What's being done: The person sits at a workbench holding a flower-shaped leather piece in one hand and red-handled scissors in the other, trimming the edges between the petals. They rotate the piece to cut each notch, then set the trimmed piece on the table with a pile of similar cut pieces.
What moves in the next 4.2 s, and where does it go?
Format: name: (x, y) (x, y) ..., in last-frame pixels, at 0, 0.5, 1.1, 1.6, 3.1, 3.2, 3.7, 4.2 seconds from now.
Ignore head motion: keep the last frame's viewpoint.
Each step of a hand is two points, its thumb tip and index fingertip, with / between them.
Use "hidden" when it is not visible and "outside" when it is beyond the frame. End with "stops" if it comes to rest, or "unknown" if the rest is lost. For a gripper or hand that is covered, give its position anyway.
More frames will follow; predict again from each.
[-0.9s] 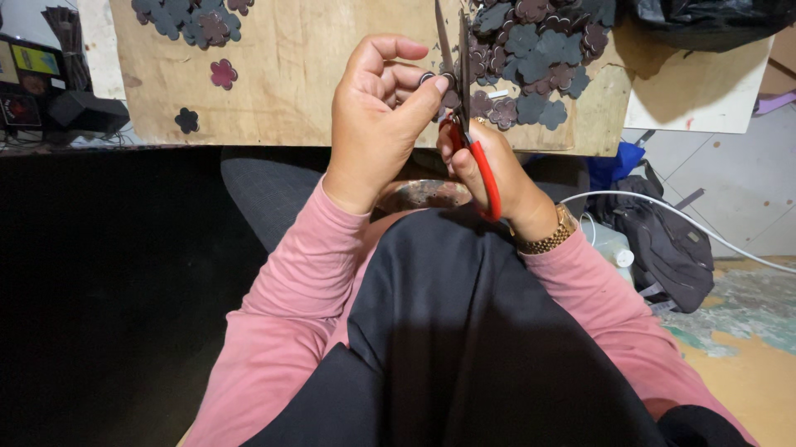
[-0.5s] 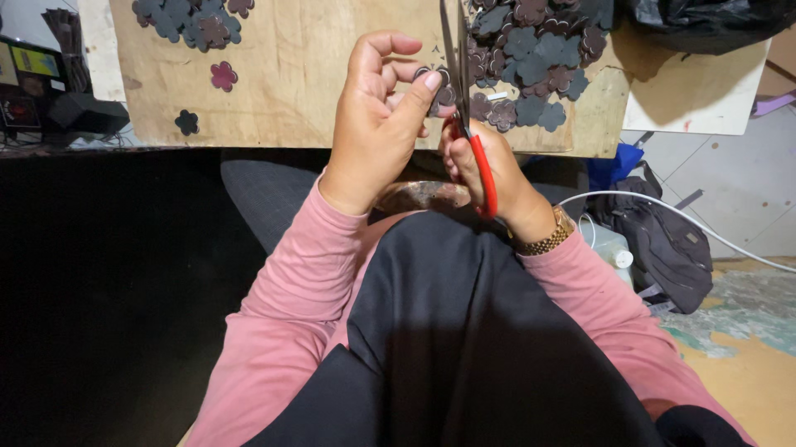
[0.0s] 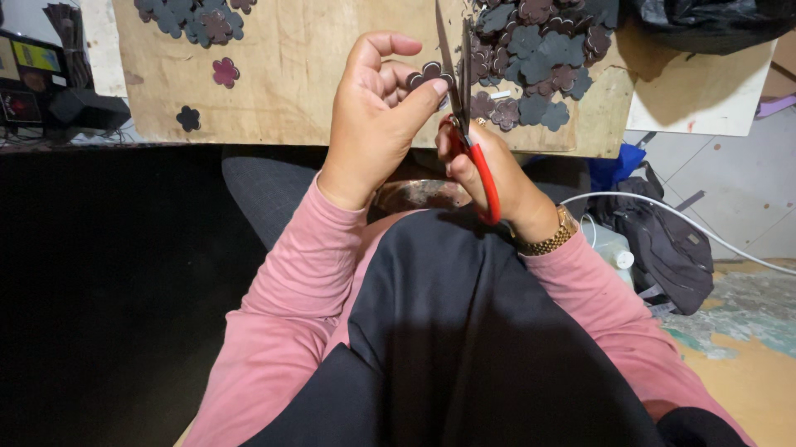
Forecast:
left hand: (440, 87)/(415, 45) (441, 87)/(413, 46) (435, 80)/(432, 60) (433, 87)/(410, 42) (433, 90)/(405, 48) (433, 89)/(405, 52) (426, 77)/(420, 64) (420, 79)/(416, 66)
right hand: (457, 166)/(442, 146) (461, 159)/(450, 156) (457, 154)/(450, 160) (456, 167)/(440, 136) (456, 164)/(445, 155) (457, 163)/(448, 158) (468, 163)/(438, 147) (465, 169)/(438, 153)

